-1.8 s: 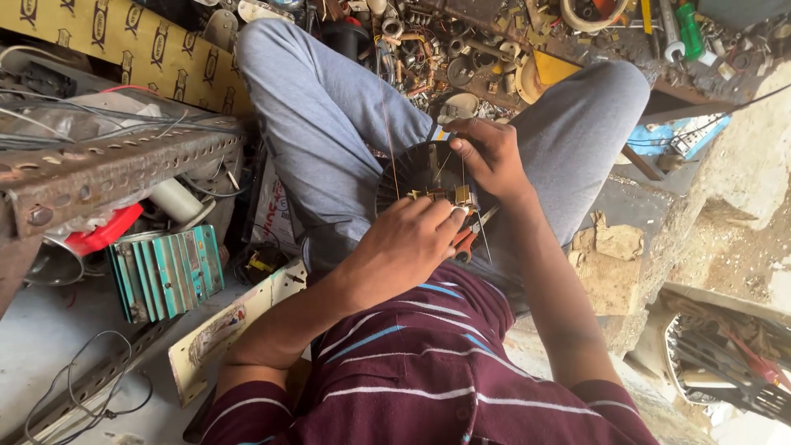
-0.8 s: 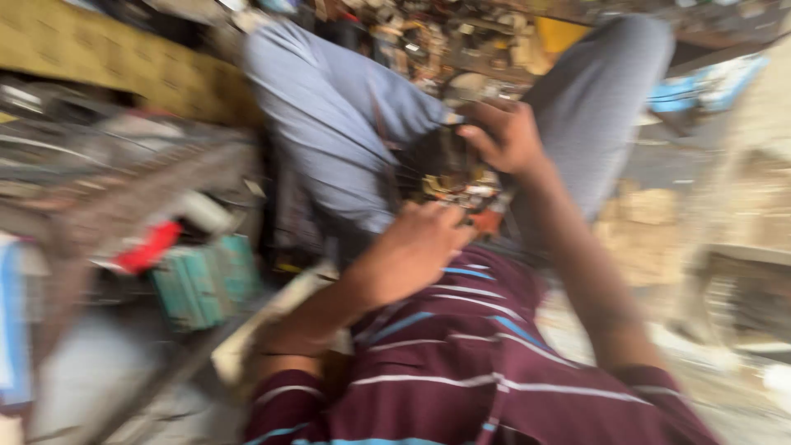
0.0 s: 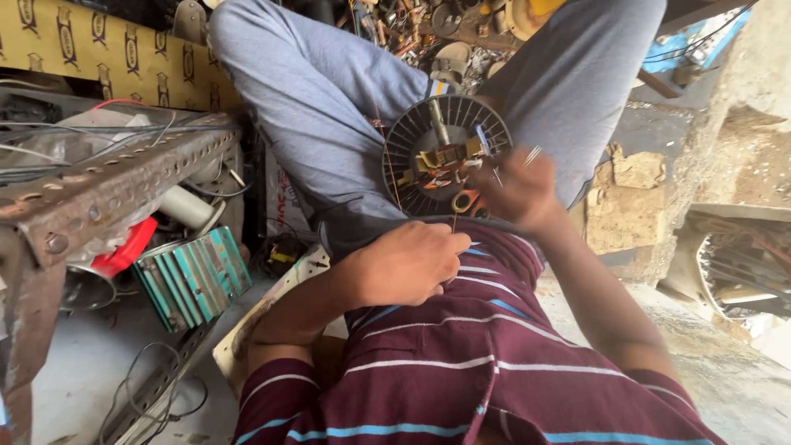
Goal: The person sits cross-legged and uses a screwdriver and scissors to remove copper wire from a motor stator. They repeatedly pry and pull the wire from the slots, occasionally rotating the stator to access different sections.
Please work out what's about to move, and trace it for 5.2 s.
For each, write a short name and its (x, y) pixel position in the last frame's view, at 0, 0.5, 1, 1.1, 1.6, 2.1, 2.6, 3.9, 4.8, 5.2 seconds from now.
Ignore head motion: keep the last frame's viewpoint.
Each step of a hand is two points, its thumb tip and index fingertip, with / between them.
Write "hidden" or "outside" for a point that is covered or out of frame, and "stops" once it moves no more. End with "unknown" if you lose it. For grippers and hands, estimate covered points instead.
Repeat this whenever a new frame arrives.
motor stator with shaft: (447, 161) (456, 161) (476, 166) (476, 166) (462, 162) (454, 158) (454, 158) (452, 154) (452, 166) (457, 145)
thin copper wire: (455, 222) (427, 133) (448, 121) (452, 118) (451, 121) (448, 130) (448, 106) hidden hidden hidden
left hand: (438, 293)/(429, 278) (411, 121)/(403, 115) (457, 85)/(432, 94) (463, 180)/(456, 180) (444, 121)/(436, 108) (454, 221)/(446, 220) (466, 62)/(444, 52) (442, 218)/(429, 210) (472, 79)/(462, 79) (436, 218)/(422, 207)
right hand: (484, 170)/(471, 161) (455, 224)/(458, 191) (445, 116)/(439, 104) (459, 126)/(453, 118) (464, 206)/(465, 185) (478, 118)/(477, 112) (478, 145)/(493, 143) (477, 181)/(475, 173) (452, 121)/(447, 113) (465, 192)/(466, 172)

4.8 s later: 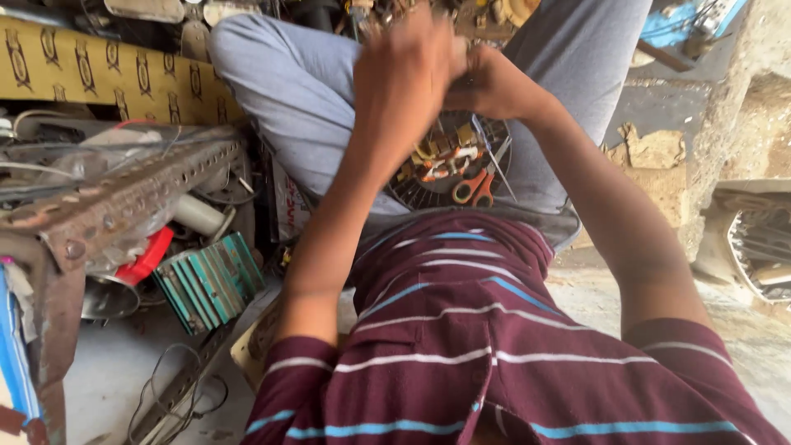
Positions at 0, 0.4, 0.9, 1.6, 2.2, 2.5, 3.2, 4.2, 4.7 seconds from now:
motor stator with shaft: (442, 148) (442, 126) (439, 145) stops
thin copper wire: hidden hidden hidden (432, 92) (432, 92) (432, 93) (395, 145) hidden hidden
left hand: (450, 56)/(440, 58) (427, 201)/(412, 191) (451, 23)/(445, 27) (426, 57)/(417, 55) (441, 221)/(422, 215) (431, 62)/(423, 55) (458, 198)/(453, 202) (447, 83)/(439, 83) (457, 200)/(447, 204)
right hand: (439, 103)/(433, 95) (457, 174)/(455, 153) (438, 86)/(439, 62) (458, 179)/(462, 164) (470, 144)/(464, 137) (461, 172)/(464, 158) (486, 148)/(474, 135) (447, 100)/(436, 90) (466, 187)/(462, 170)

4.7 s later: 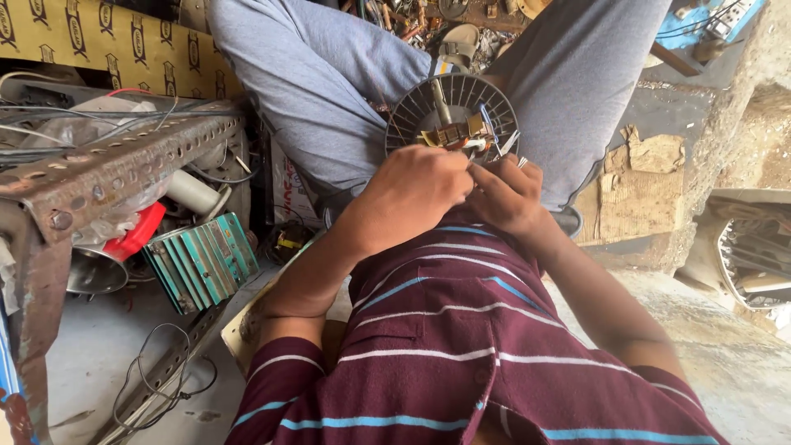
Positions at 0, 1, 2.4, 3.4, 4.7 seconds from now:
motor stator with shaft: (454, 136) (484, 128) (464, 130) stops
thin copper wire: hidden (455, 96) (446, 93) (401, 117) (468, 124)
left hand: (460, 193)/(450, 197) (488, 157)/(491, 147) (457, 149)/(450, 148) (452, 191)/(451, 190) (465, 139)/(453, 126)
right hand: (469, 181)/(467, 163) (471, 123)/(455, 105) (464, 91)/(457, 83) (488, 88)/(492, 82) (501, 102)/(504, 103)

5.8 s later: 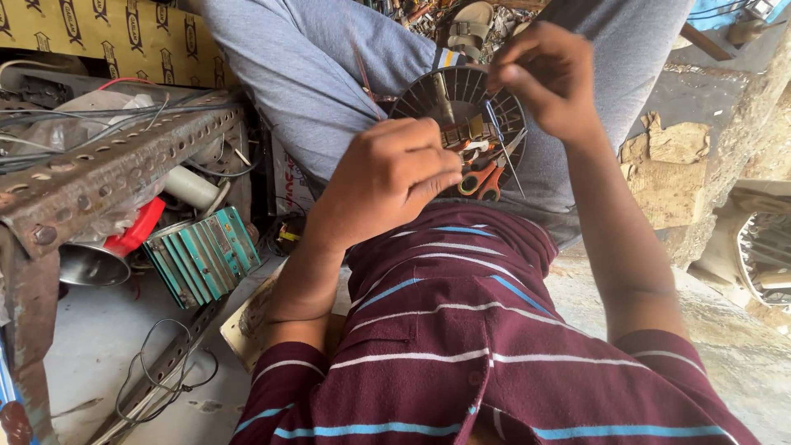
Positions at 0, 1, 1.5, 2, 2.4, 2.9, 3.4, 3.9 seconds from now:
thin copper wire: (480, 119) (469, 146) (459, 125) (449, 106) (396, 144) (443, 84) (415, 145) (446, 85)
left hand: (460, 180)/(451, 169) (470, 230)/(466, 228) (421, 170)/(415, 174) unknown
right hand: (502, 73)/(505, 69) (472, 103)/(468, 100) (466, 181)/(464, 154) (446, 86)/(452, 65) (481, 108)/(484, 102) (472, 118)/(486, 121) (487, 99)/(489, 99) (474, 114)/(490, 104)

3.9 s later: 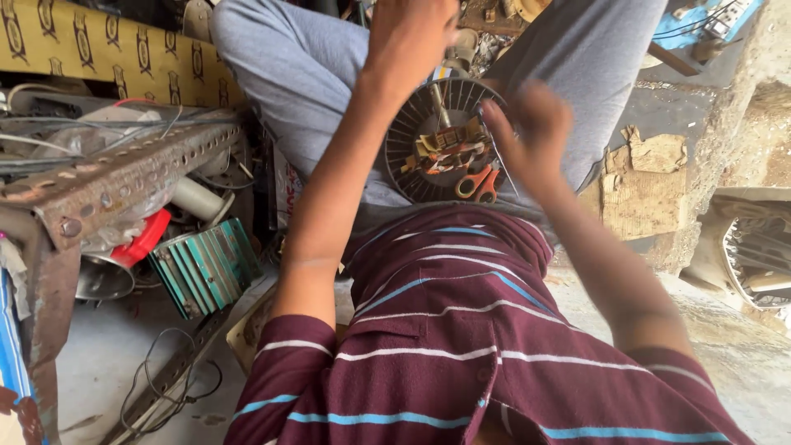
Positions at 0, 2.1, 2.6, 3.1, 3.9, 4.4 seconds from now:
thin copper wire: (444, 89) hidden (435, 113) (446, 109) hidden hidden
left hand: (458, 35)/(446, 29) (480, 126)/(471, 129) (428, 80)/(422, 79) unknown
right hand: (471, 115)/(486, 106) (469, 89)/(463, 82) (463, 176)/(466, 165) (439, 81)/(439, 77) (426, 100)/(429, 98) (450, 78)/(449, 79)

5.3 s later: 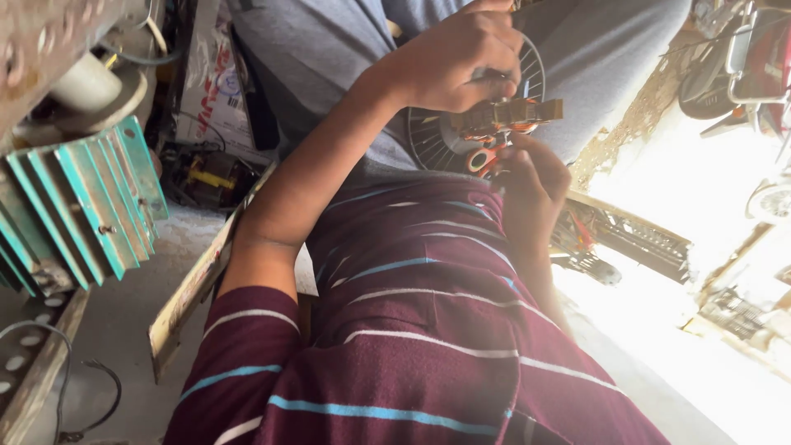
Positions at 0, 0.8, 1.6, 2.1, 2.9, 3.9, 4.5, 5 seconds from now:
motor stator with shaft: (509, 116) (511, 118) (511, 119) (498, 114) (520, 116) (528, 119) (531, 117) (520, 115)
left hand: (510, 97)/(505, 93) (519, 96)/(512, 87) (523, 91)/(510, 80) (522, 87)/(513, 74) (561, 74)/(550, 69) (575, 68)/(561, 69) (588, 71)/(576, 57) (582, 60)/(567, 45)
right hand: (523, 156)/(511, 144) (522, 138)/(507, 137) (513, 149)/(511, 154) (508, 141)/(507, 155) (514, 156)/(521, 164) (539, 132)/(543, 130) (569, 116)/(567, 118) (531, 133)/(534, 136)

